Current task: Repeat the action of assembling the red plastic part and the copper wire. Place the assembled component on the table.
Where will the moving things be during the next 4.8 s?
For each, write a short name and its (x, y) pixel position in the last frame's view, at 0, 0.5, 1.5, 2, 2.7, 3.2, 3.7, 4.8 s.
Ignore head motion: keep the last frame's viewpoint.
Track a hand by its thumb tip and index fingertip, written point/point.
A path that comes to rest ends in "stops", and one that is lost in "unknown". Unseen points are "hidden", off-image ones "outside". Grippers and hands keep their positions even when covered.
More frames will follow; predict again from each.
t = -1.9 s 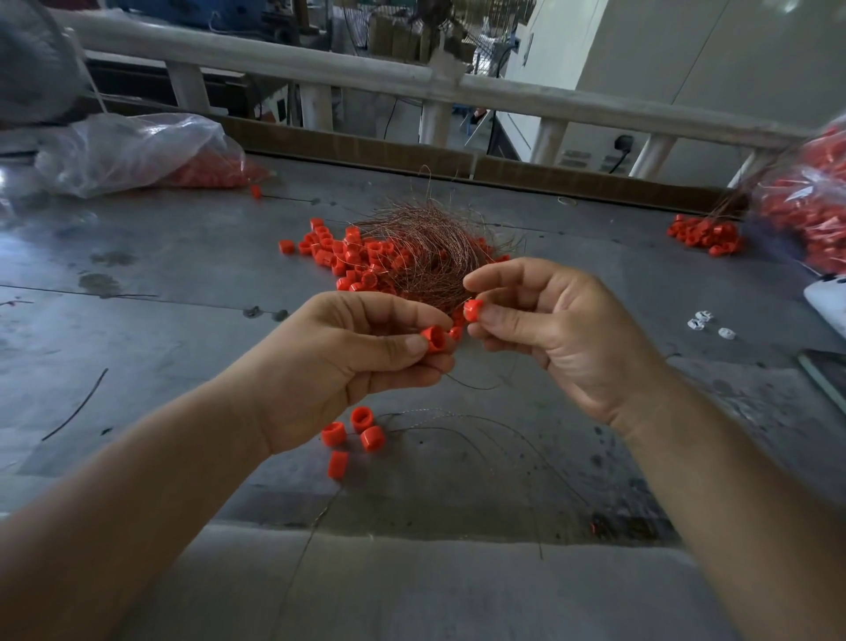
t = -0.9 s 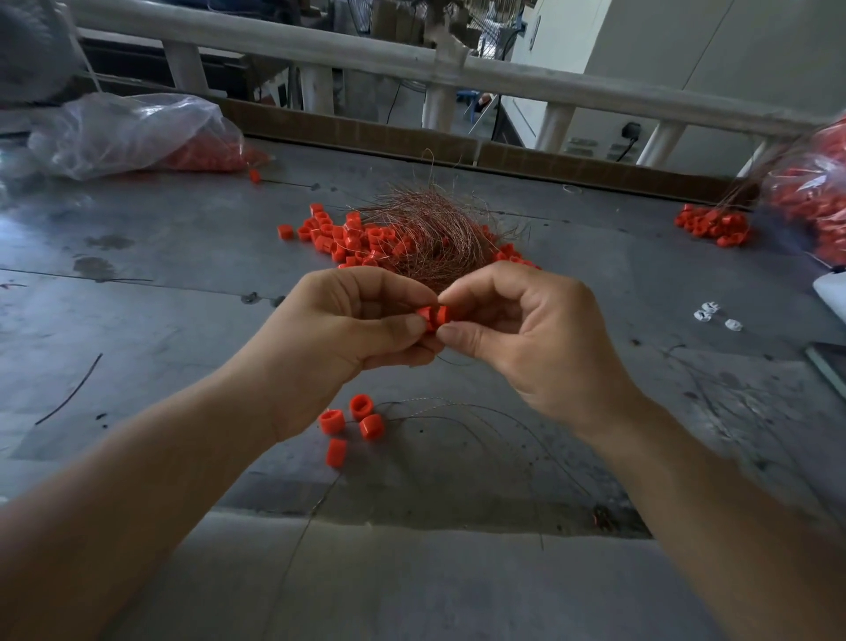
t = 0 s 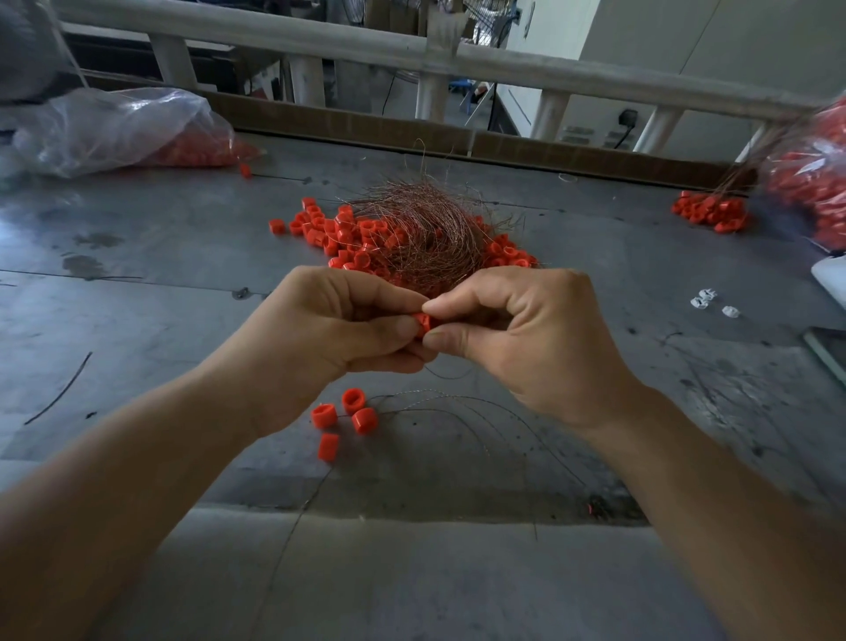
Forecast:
red plastic cup-shaped cap: (422, 324) (432, 318) (419, 313) (412, 310) (375, 332) (361, 384) (348, 431) (348, 431)
thin copper wire: (443, 375) (453, 387) (454, 377) (455, 371) (436, 334) (414, 389) (452, 430) hidden
red plastic cup-shaped cap: hidden hidden hidden hidden hidden hidden (328, 299) (368, 285)
left hand: (414, 341)/(450, 318) (423, 333)/(458, 318) (451, 345)/(459, 254) (419, 298)/(439, 245) (381, 328)/(406, 291) (395, 392)/(416, 380) (315, 299)/(330, 261) (361, 293)/(376, 278)
right hand: (416, 338)/(412, 305) (417, 331)/(421, 300) (421, 336)/(413, 338) (411, 306)/(395, 291) (442, 320)/(452, 333) (417, 395)/(414, 393) (437, 360)/(420, 363) (466, 335)/(445, 314)

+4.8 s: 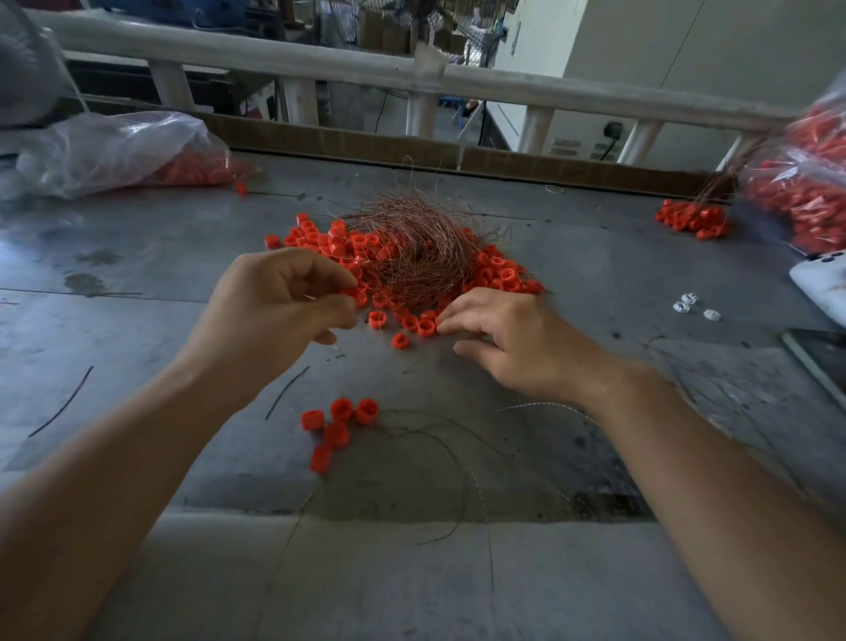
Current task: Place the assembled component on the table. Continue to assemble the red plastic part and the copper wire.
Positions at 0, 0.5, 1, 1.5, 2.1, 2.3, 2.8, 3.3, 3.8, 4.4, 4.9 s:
red plastic cup-shaped cap: (354, 295) (381, 297) (395, 297) (400, 294) (406, 298) (406, 298) (403, 301) (394, 292) (398, 296) (404, 305) (406, 309)
thin copper wire: hidden (467, 261) (441, 284) (437, 295) (437, 299) (439, 300) (438, 300) (434, 302) (457, 352) (443, 395) (470, 369)
left hand: (349, 303)/(361, 288) (382, 327)/(403, 290) (396, 328)/(406, 290) (390, 331)/(425, 284) (400, 332)/(427, 276) (402, 333)/(428, 276) (389, 327)/(426, 284) (382, 322)/(418, 282) (387, 316)/(421, 286) (391, 323)/(427, 294) (405, 330)/(432, 293)
right hand: (452, 341)/(431, 322) (474, 267)/(463, 241) (447, 281)/(443, 277) (447, 291)/(440, 293) (448, 297)/(443, 302) (453, 294)/(447, 301) (450, 295)/(445, 302) (443, 303)/(435, 304) (421, 320)/(425, 321) (465, 318)/(462, 309) (473, 278)/(456, 270)

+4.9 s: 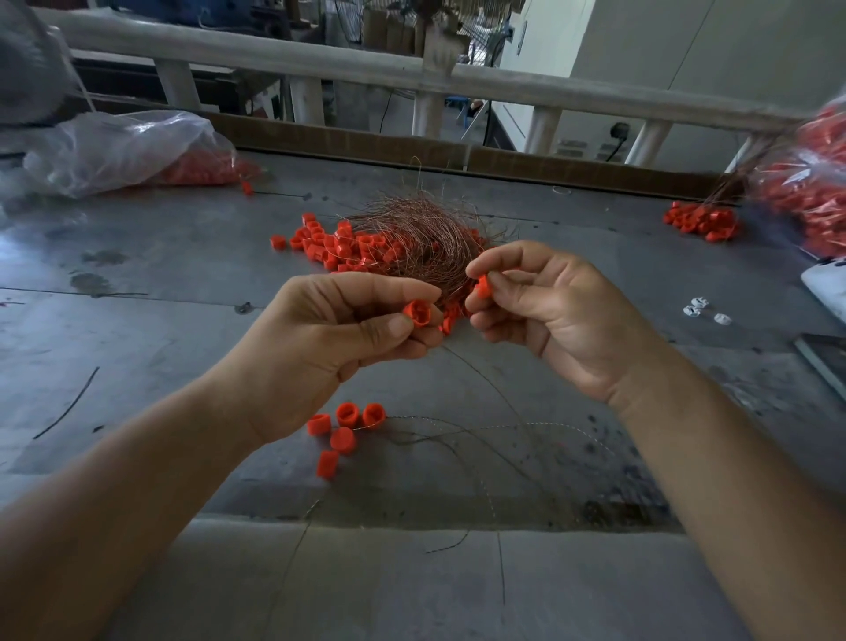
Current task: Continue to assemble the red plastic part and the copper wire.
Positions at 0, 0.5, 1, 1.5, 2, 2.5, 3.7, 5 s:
red plastic cup-shaped cap: (418, 313) (416, 314) (416, 317) (418, 320) (419, 325) (420, 328) (421, 336) (424, 351)
thin copper wire: (482, 375) (466, 383) (463, 384) (463, 386) (464, 392) (466, 396) (458, 410) (474, 423)
small red plastic insert: (484, 286) (435, 307) (426, 315) (423, 321) (424, 325) (424, 328) (423, 336) hidden
left hand: (416, 335)/(444, 298) (407, 334)/(432, 307) (413, 335)/(436, 306) (416, 342)/(435, 309) (417, 343)/(447, 318) (415, 347)/(439, 318) (414, 355)/(449, 326) (455, 383)/(456, 257)
right hand: (485, 282)/(468, 273) (419, 321)/(420, 289) (413, 331)/(413, 283) (415, 333)/(417, 297) (418, 337)/(418, 303) (417, 338)/(418, 311) (412, 345)/(421, 327) (410, 359)/(401, 351)

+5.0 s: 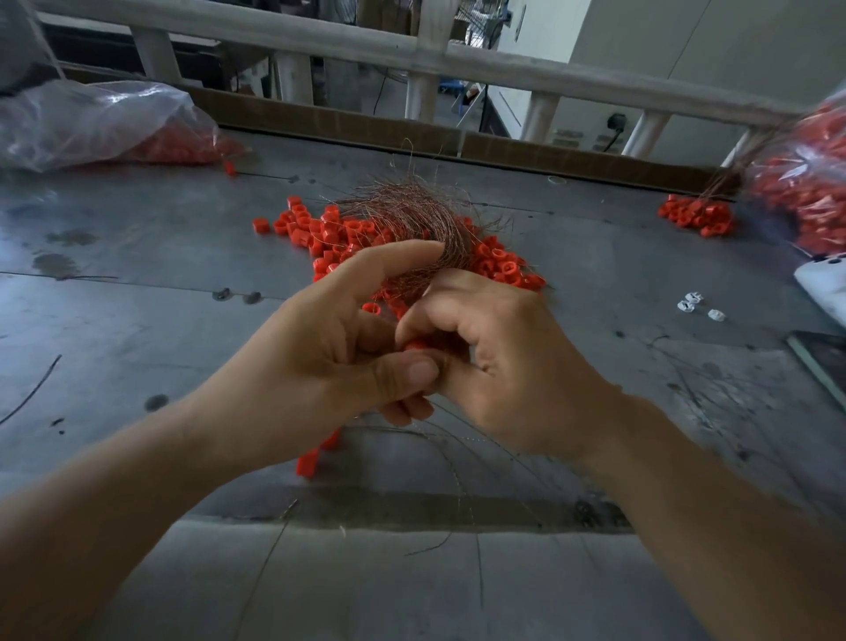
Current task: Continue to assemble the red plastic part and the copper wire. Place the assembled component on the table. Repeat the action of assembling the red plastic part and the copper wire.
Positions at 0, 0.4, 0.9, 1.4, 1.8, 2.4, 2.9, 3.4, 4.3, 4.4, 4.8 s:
red plastic cup-shaped cap: (416, 346) (405, 329) (388, 291) (343, 456) stops
thin copper wire: (469, 426) (444, 383) (410, 325) (399, 425) hidden hidden hidden hidden hidden hidden hidden
red plastic cup-shaped cap: hidden hidden hidden hidden hidden (320, 300) (354, 302) (369, 300) (399, 301) stops
thin copper wire: hidden hidden hidden hidden hidden hidden hidden (493, 229) (432, 292) (428, 294) (424, 293)
left hand: (451, 384)/(454, 246) (403, 310)/(428, 244) (368, 302)/(407, 291) (304, 236)/(317, 241) (316, 295)/(331, 249) (314, 288)/(325, 281) (364, 309)/(373, 295) (374, 314)/(395, 293) (396, 337)/(425, 288) (394, 332)/(429, 284) (396, 337)/(433, 266)
right hand: (401, 356)/(392, 346) (391, 359)/(385, 286) (405, 344)/(410, 345) (388, 417)/(380, 412) (406, 403)/(409, 397) (458, 318)/(462, 323) (439, 318)/(427, 279) (505, 238)/(527, 221) (434, 292)/(432, 266) (430, 295)/(428, 276) (430, 296)/(425, 294)

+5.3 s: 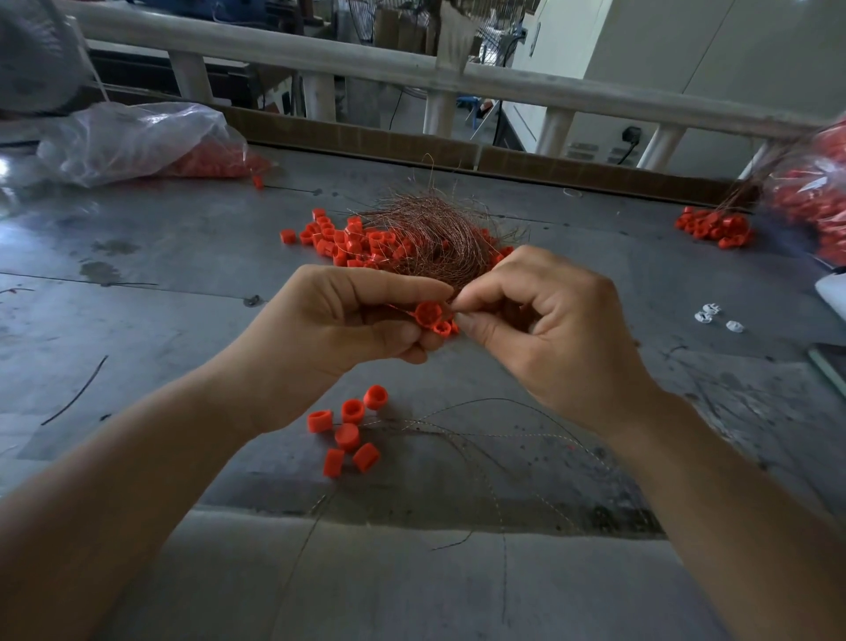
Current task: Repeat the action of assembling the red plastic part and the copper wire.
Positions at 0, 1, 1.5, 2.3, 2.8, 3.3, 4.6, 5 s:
red plastic cup-shaped cap: (428, 313) (432, 308) (429, 305) (430, 314) (428, 307) (417, 312) (435, 328) (439, 333)
thin copper wire: (447, 305) (460, 369) (445, 376) (447, 396) (448, 397) (426, 398) (435, 417) (445, 415)
small red plastic insert: hidden hidden (549, 289) (489, 274) (462, 291) (430, 310) (440, 326) hidden
left hand: (416, 340)/(460, 289) (418, 334)/(455, 298) (416, 329)/(451, 293) (418, 334)/(458, 292) (422, 329)/(455, 301) (418, 328)/(449, 298) (427, 347)/(462, 327) (449, 327)/(449, 274)
right hand: (452, 310)/(448, 307) (437, 344)/(459, 317) (546, 284)/(540, 286) (494, 287)/(480, 256) (464, 304)/(451, 274) (423, 320)/(421, 286) (420, 340)/(433, 315) (415, 342)/(414, 339)

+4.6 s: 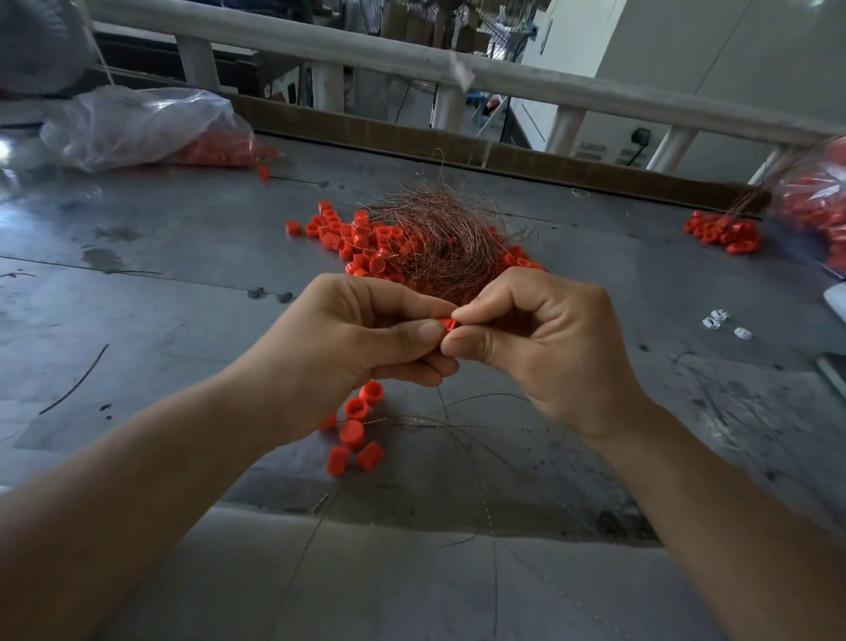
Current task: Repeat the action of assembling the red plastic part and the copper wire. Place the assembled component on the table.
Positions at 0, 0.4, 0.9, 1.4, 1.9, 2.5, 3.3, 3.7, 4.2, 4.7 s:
red plastic cup-shaped cap: (448, 325) (452, 330) (445, 342) (457, 319) (461, 318) (450, 315) (434, 309) (399, 295) hidden hidden
thin copper wire: (447, 416) (457, 414) (470, 411) (483, 408) (472, 403) hidden hidden (450, 316) (444, 313) (425, 370)
left hand: (441, 345)/(476, 326) (465, 324)/(463, 271) (491, 383)/(475, 249) (477, 381)/(467, 229) (445, 333)/(457, 238) (491, 369)/(503, 271) (445, 307)/(468, 252) (420, 300)/(440, 261) (400, 326)/(433, 300) (393, 369)/(428, 337)
right hand: (433, 337)/(447, 312) (427, 339)/(425, 336) (440, 347)/(423, 341) (432, 328)/(438, 304) (444, 337)/(433, 281) (420, 350)/(436, 359) (428, 347)/(433, 282) (462, 293)/(452, 307) (454, 320)/(441, 318) (440, 386)/(429, 368)

